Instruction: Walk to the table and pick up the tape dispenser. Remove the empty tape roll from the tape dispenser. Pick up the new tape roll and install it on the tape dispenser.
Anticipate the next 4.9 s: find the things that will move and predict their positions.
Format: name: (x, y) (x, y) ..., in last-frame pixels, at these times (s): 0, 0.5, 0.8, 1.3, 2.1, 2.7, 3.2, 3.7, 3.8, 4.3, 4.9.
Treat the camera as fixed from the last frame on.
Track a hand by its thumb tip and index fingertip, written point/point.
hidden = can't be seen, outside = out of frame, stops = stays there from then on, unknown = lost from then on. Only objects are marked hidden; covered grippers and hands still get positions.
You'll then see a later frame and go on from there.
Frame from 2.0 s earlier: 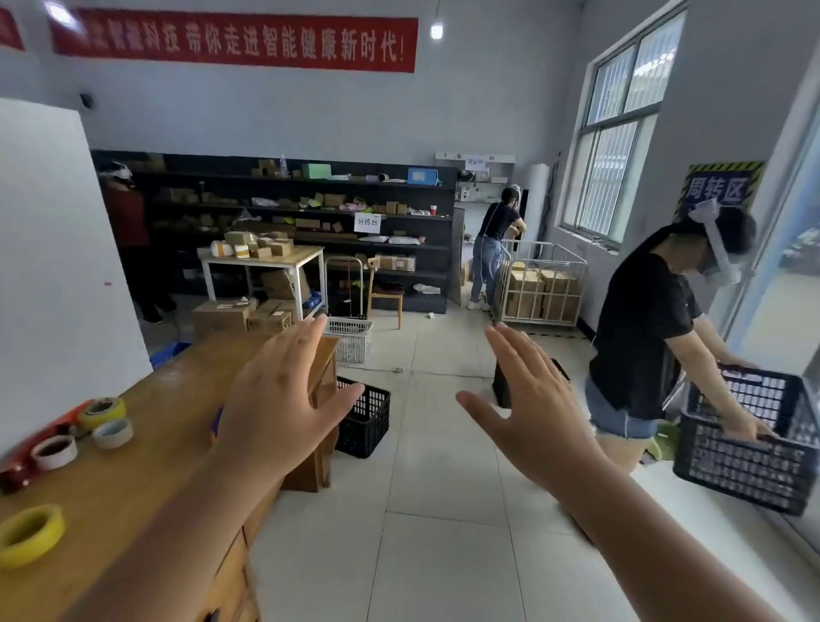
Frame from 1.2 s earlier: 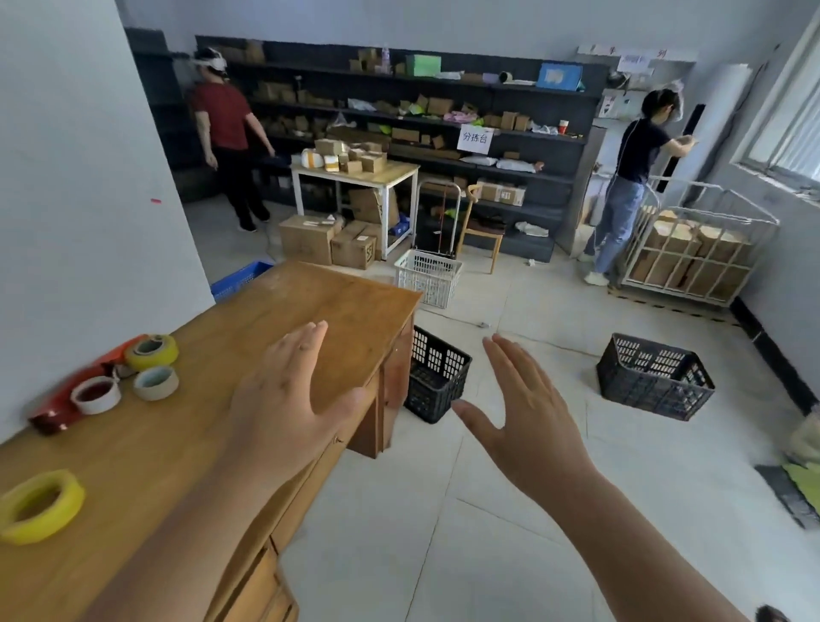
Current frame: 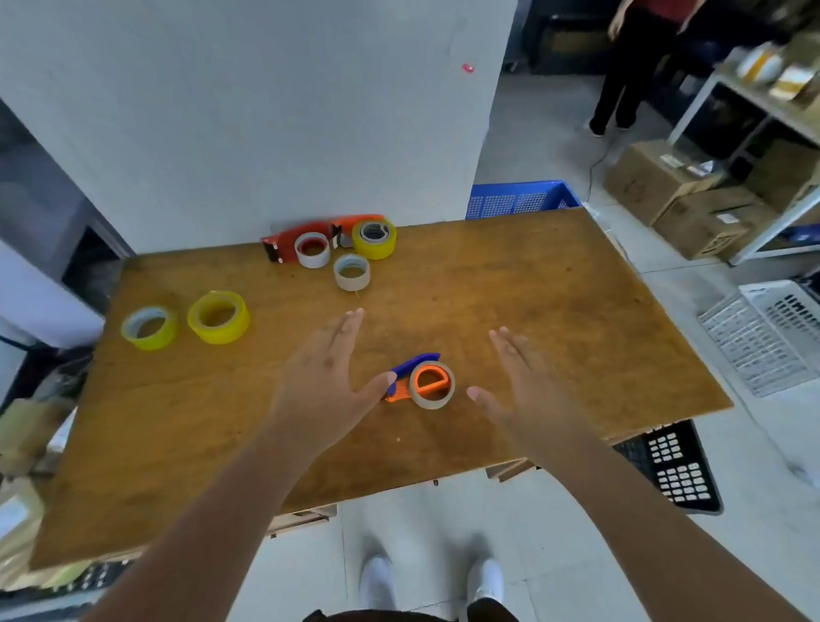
blue and orange tape dispenser: (415, 377) (415, 377) (415, 377) (413, 377) (396, 303) (315, 330) (191, 342) (160, 338) (169, 333) (323, 270) (426, 275)
empty tape roll: (432, 385) (432, 385) (432, 385) (430, 383) (424, 313) (443, 384) hidden hidden hidden (445, 381) (445, 381)
thick yellow tape roll: (218, 317) (218, 317) (218, 317) (218, 317) (218, 317) (218, 317) (218, 317) (231, 317) (246, 308) (369, 294) (456, 286)
left hand: (395, 365)/(358, 300) (417, 340)/(372, 298) (416, 365)/(376, 331) (397, 383)/(387, 361) (382, 308)/(366, 290) (300, 338)/(277, 324) (169, 357)/(147, 351) (139, 351)/(115, 341) (146, 345)/(122, 334) (308, 274)/(293, 258) (417, 278)/(404, 260)
right hand: (468, 382)/(494, 323) (465, 338)/(464, 296) (455, 359)/(450, 322) (444, 375)/(442, 369) (448, 302)/(432, 278) (459, 369)/(448, 358) (246, 318)/(267, 310) (244, 313)/(258, 301) (259, 306)/(268, 289) (387, 275)/(389, 266) (472, 266)/(475, 272)

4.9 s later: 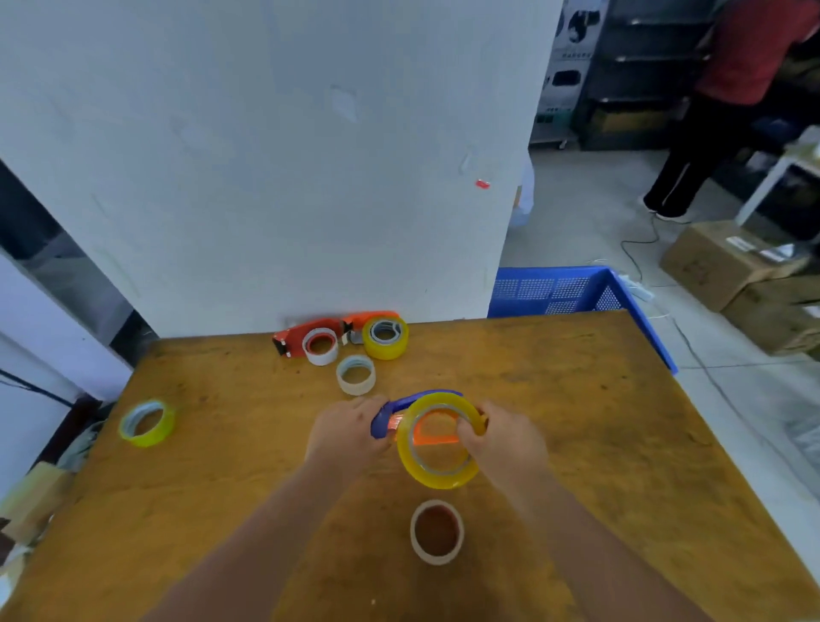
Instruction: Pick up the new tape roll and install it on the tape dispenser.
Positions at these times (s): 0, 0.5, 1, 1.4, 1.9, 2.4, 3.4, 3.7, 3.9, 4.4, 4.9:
blue and orange tape dispenser: (413, 415) (410, 416) (422, 403) (420, 406) (416, 416) (413, 401) (435, 398) (431, 397) (427, 404) (417, 436) (427, 441)
thick yellow tape roll: (441, 440) (435, 443) (444, 431) (442, 437) (437, 450) (433, 434) (463, 427) (459, 426) (455, 432) (452, 462) (462, 470)
left hand: (398, 424)/(389, 396) (390, 420)/(384, 379) (396, 462)/(380, 436) (375, 425)/(376, 422) (361, 416)/(364, 420) (344, 386)/(346, 391) (327, 395)/(333, 401) (329, 405)/(332, 402) (314, 405)/(314, 390) (350, 426)/(359, 404) (345, 420)/(361, 412)
right hand: (461, 417)/(467, 421) (436, 416)/(453, 388) (457, 403)/(457, 378) (451, 406)/(451, 390) (446, 426)/(444, 415) (439, 416)/(438, 397) (467, 386)/(448, 392) (462, 388)/(444, 391) (466, 382)/(442, 397) (457, 408)/(439, 431) (461, 433)/(445, 426)

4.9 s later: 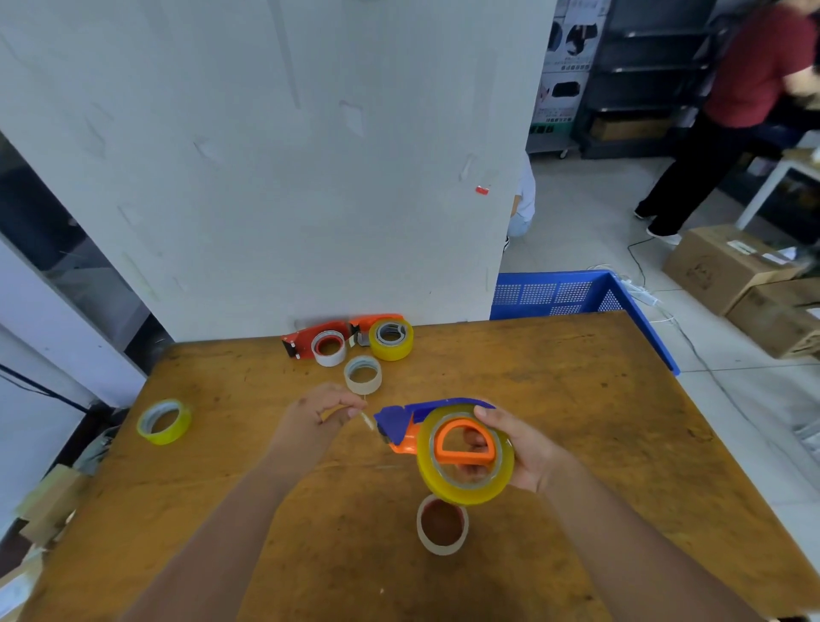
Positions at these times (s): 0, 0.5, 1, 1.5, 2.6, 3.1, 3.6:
blue and orange tape dispenser: (432, 428) (421, 400) (411, 410) (411, 468) (402, 517) (394, 518) (396, 519)
thick yellow tape roll: (465, 454) (450, 425) (438, 435) (440, 493) (424, 538) (413, 538) (415, 539)
left hand: (355, 408)/(370, 401) (387, 473)/(390, 453) (380, 452)/(347, 411) (348, 479)/(363, 457) (347, 520)/(349, 524) (340, 528)/(343, 526) (337, 526)/(339, 506)
right hand: (463, 418)/(449, 416) (459, 378)/(439, 397) (446, 391)/(433, 399) (443, 446)/(427, 462) (431, 495)/(421, 496) (421, 495)/(422, 494) (429, 498)/(435, 494)

